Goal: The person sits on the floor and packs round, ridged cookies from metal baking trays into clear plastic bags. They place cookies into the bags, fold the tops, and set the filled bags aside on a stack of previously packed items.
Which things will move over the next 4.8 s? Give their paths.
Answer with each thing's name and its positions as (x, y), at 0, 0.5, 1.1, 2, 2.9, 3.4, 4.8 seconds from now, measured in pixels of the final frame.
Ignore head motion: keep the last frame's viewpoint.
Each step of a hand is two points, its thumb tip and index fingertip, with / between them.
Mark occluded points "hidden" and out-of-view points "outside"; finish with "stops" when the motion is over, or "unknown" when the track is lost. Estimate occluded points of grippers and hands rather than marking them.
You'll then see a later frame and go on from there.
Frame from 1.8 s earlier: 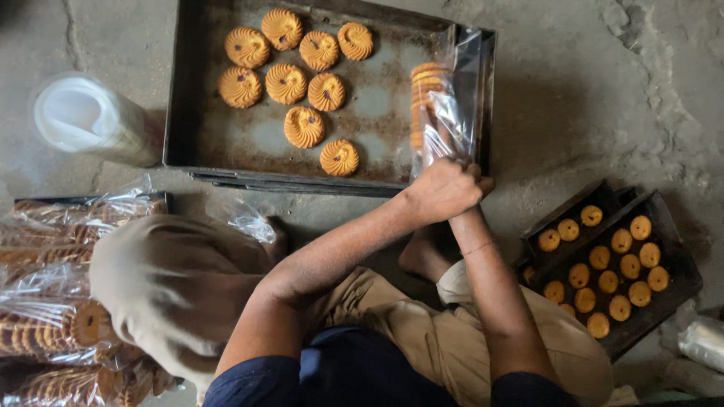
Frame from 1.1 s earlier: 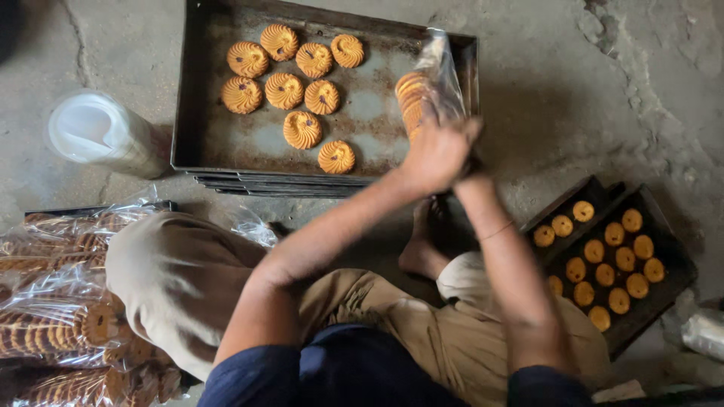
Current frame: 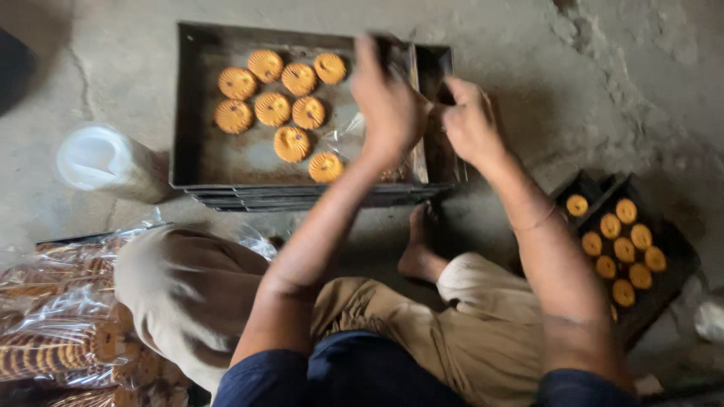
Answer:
clear plastic bag of cookies: (409, 133) (405, 151) (396, 166) (337, 176) (353, 184) (355, 200) (296, 175)
left hand: (384, 69)/(385, 44) (397, 94)/(406, 69) (373, 120)/(393, 103) (320, 135)/(324, 98) (356, 165)/(351, 147) (356, 154)/(354, 138) (222, 93)/(225, 98)
right hand: (446, 104)/(441, 95) (409, 123)/(405, 107) (384, 78)/(397, 79) (319, 87)/(327, 87) (379, 147)/(381, 140) (374, 155)/(385, 133) (307, 213)/(339, 167)

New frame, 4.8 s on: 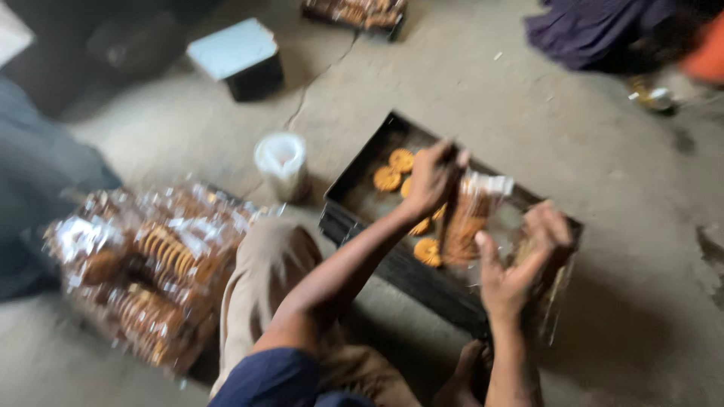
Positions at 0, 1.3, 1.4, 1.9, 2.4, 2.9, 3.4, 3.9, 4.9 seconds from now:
clear plastic bag of cookies: (469, 220) (114, 260) (118, 238) hidden hidden hidden hidden hidden hidden
clear plastic bag: hidden hidden hidden (320, 241) (428, 213) (438, 215) (387, 205) (427, 198) (432, 167)
left hand: (465, 154)/(459, 157) (113, 221)/(79, 223) (113, 212)/(83, 209) (323, 237)/(350, 202) (385, 149)/(385, 150) (393, 158)/(392, 159) (364, 154)/(382, 143) (384, 172)/(392, 167) (427, 154)/(432, 147)
right hand: (482, 241)/(532, 221) (299, 250)/(298, 246) (301, 252)/(301, 250) (343, 236)/(339, 231) (475, 201)/(472, 207) (477, 200)/(476, 206) (407, 218)/(411, 217) (471, 214)/(471, 221) (420, 182)/(421, 179)

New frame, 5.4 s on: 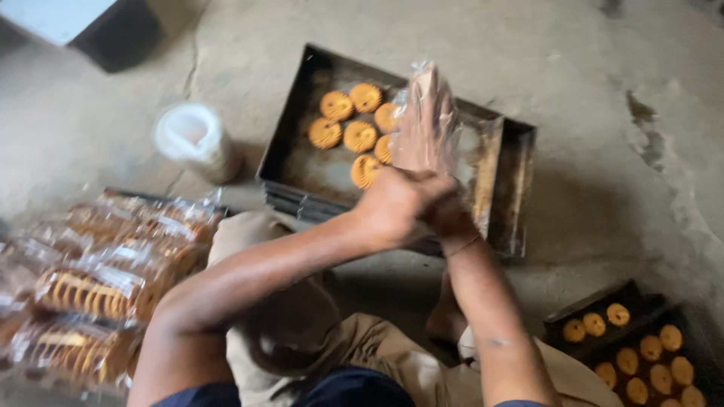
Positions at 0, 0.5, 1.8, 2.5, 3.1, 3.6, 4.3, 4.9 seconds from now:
clear plastic bag: (425, 122) (390, 150) (321, 126) (323, 124) (301, 119) (315, 133) (350, 144) (414, 161)
round ridged cookie: (387, 204) (387, 204) (396, 147) (427, 104) (371, 84) (373, 125) (445, 206) (470, 203)
left hand: (426, 225)/(446, 198) (388, 112)/(394, 80) (289, 113)/(304, 92) (301, 110)/(312, 92) (280, 101)/(285, 84) (300, 106)/(297, 96) (330, 115)/(335, 107) (404, 123)/(414, 112)
right hand: (397, 137)/(414, 89) (379, 154)/(376, 119) (396, 164)/(398, 138) (417, 117)/(432, 99) (366, 104)/(379, 74) (364, 150)/(378, 117) (445, 232)/(454, 182) (471, 211)/(477, 183)

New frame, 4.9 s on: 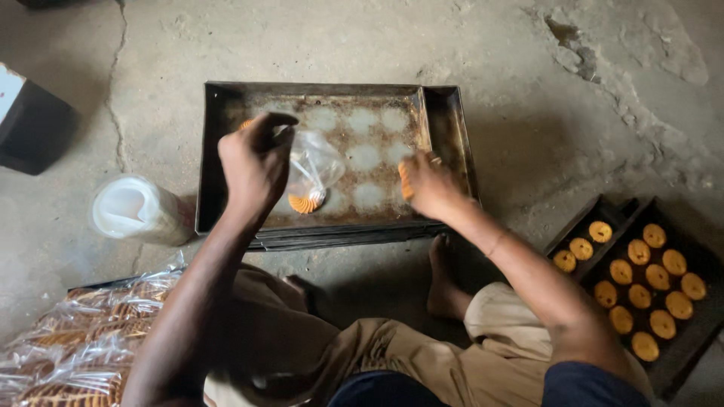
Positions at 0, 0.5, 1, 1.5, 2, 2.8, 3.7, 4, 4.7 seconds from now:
clear plastic bag: (311, 164) (326, 154) (277, 148) (265, 128) (231, 132) (354, 114) (289, 133) (239, 126) (140, 113)
round ridged cookie: (407, 179) (357, 177) (317, 162) (338, 144) hidden hidden (293, 147) (232, 162) (145, 143)
round ridged cookie: (305, 198) (305, 198) (305, 198) (305, 198) (305, 198) (305, 198) (305, 198) (312, 189) (267, 142)
left hand: (285, 132)/(290, 119) (331, 131)/(336, 117) (295, 103)/(296, 91) (248, 91)/(250, 69) (307, 147)/(292, 127) (348, 72)/(338, 50) (257, 73)/(253, 78) (186, 86)/(185, 94) (86, 83)/(80, 64)
right hand: (409, 186)/(404, 158) (345, 197)/(348, 143) (345, 160)/(320, 137) (346, 171)/(346, 107) (301, 149)/(293, 139) (360, 133)/(350, 128) (332, 109)/(300, 91) (327, 197)/(292, 187) (271, 162)/(249, 130)

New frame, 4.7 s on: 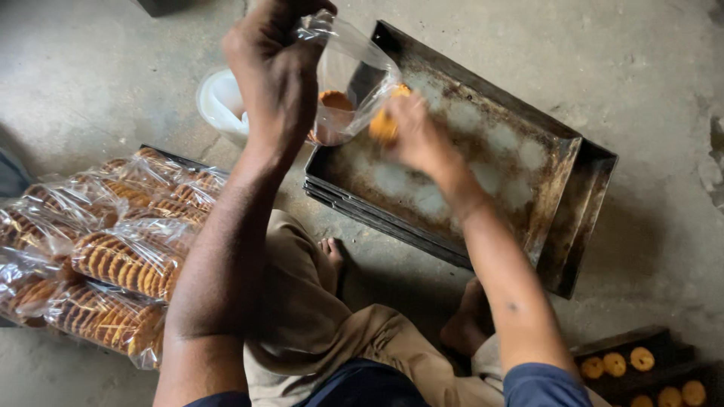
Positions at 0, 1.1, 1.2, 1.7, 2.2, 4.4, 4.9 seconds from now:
clear plastic bag: (345, 81) (377, 133) (376, 134) (408, 151) (405, 149) hidden (349, 144)
dark metal baking tray: (667, 392) (667, 392) (667, 392) (667, 392) hidden outside (666, 384)
round ridged cookie: (331, 113) (349, 167) (346, 170) (388, 176) hidden hidden hidden
round ridged cookie: (387, 120) (403, 182) (407, 189) (475, 209) hidden hidden hidden
round ridged cookie: (390, 116) hidden hidden (479, 237) hidden hidden hidden
round ridged cookie: (385, 125) hidden hidden (475, 232) hidden hidden hidden
left hand: (315, 25)/(324, 6) (337, 93)/(327, 91) (339, 97)/(332, 93) (429, 87)/(433, 77) (478, 115)/(486, 99) unknown
right hand: (387, 148)/(386, 108) (407, 183)/(398, 148) (403, 191)/(410, 146) (465, 186)/(482, 177) (436, 159)/(435, 154) (622, 370)/(627, 390) (582, 402)/outside

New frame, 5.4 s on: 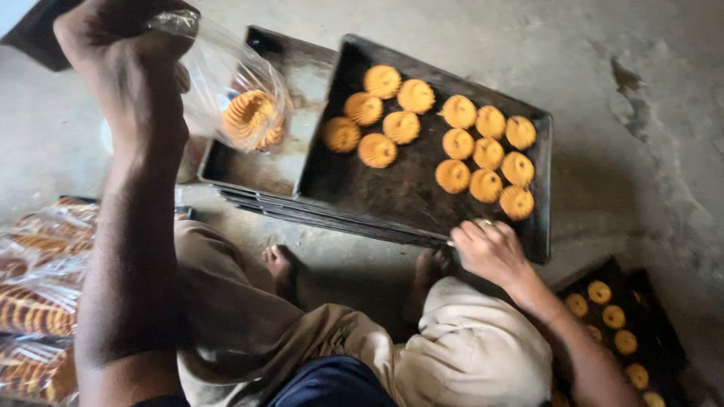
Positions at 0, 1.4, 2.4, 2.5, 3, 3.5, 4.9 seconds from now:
clear plastic bag: (238, 90) (209, 101) (291, 120) (309, 121) (351, 149) (389, 142) (353, 157)
dark metal baking tray: (430, 147) (375, 140) stops
small stack of ridged cookies: hidden (360, 81) (421, 97) (403, 106) hidden hidden hidden
left hand: (170, 25)/(163, 15) (171, 51)/(177, 32) (272, 58)/(274, 43) (295, 60)/(298, 43) (383, 82)/(391, 81) (419, 88)/(422, 84) (321, 85)/(323, 57)
right hand: (455, 240)/(465, 245) (353, 86)/(373, 69) (399, 108)/(417, 77) (399, 124)/(426, 77) (390, 155)/(387, 157) (404, 163)/(401, 157) (389, 141)/(394, 130)

